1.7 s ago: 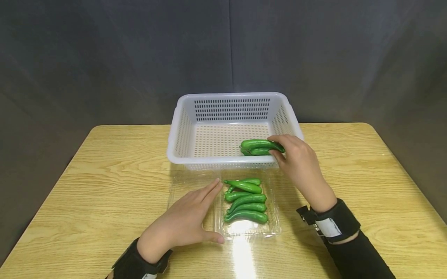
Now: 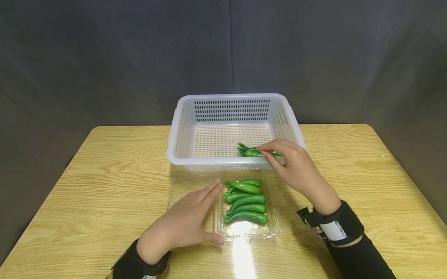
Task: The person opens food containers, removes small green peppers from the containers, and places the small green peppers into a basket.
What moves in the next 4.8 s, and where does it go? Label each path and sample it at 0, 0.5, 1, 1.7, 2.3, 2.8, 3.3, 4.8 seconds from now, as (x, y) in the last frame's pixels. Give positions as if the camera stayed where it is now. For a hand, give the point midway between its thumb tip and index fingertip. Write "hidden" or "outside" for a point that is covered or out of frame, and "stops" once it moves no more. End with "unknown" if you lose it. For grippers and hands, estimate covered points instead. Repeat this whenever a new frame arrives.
right hand: (259, 152) (253, 160) (247, 173) (241, 192) (241, 195) (241, 198) stops

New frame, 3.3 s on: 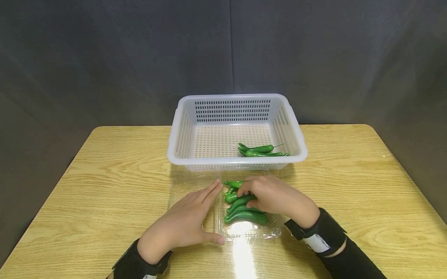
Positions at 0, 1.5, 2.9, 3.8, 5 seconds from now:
slender curved green pepper: (245, 199) (245, 200) (244, 183) (253, 163) (258, 152)
right hand: (243, 200) (244, 200) (241, 183) (253, 163) (258, 153)

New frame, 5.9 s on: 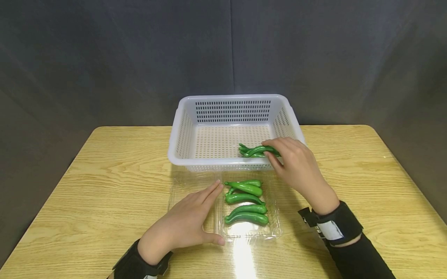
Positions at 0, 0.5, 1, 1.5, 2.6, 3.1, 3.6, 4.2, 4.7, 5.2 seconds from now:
right hand: (262, 149) (263, 148) (265, 148) (266, 147) (266, 148) (267, 148) (262, 150) (257, 154) (254, 158) (250, 166)

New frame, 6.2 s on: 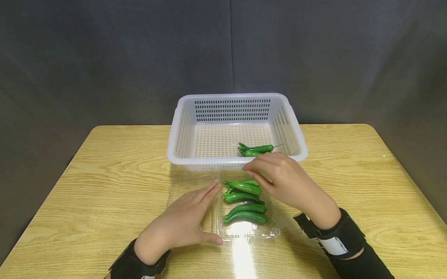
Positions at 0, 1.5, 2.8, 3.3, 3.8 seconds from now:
right hand: (246, 171) (244, 173) (246, 189) (248, 197) (248, 204)

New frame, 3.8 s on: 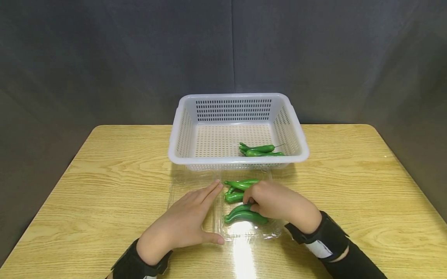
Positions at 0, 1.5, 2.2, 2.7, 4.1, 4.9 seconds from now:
small green pepper: (247, 208) (246, 206) (245, 201) (242, 198) (243, 189) (238, 175)
right hand: (249, 203) (251, 202) (249, 198) (249, 194) (251, 184) (247, 173)

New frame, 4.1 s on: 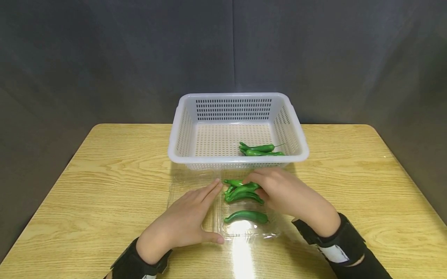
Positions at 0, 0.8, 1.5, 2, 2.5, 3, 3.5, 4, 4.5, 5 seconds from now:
small green pepper: (242, 188) (238, 174) (238, 167) (243, 159) (248, 153) (250, 150) (253, 148) (255, 147) (250, 149) (249, 149)
right hand: (251, 184) (247, 172) (248, 166) (253, 159) (256, 153) (259, 151) stops

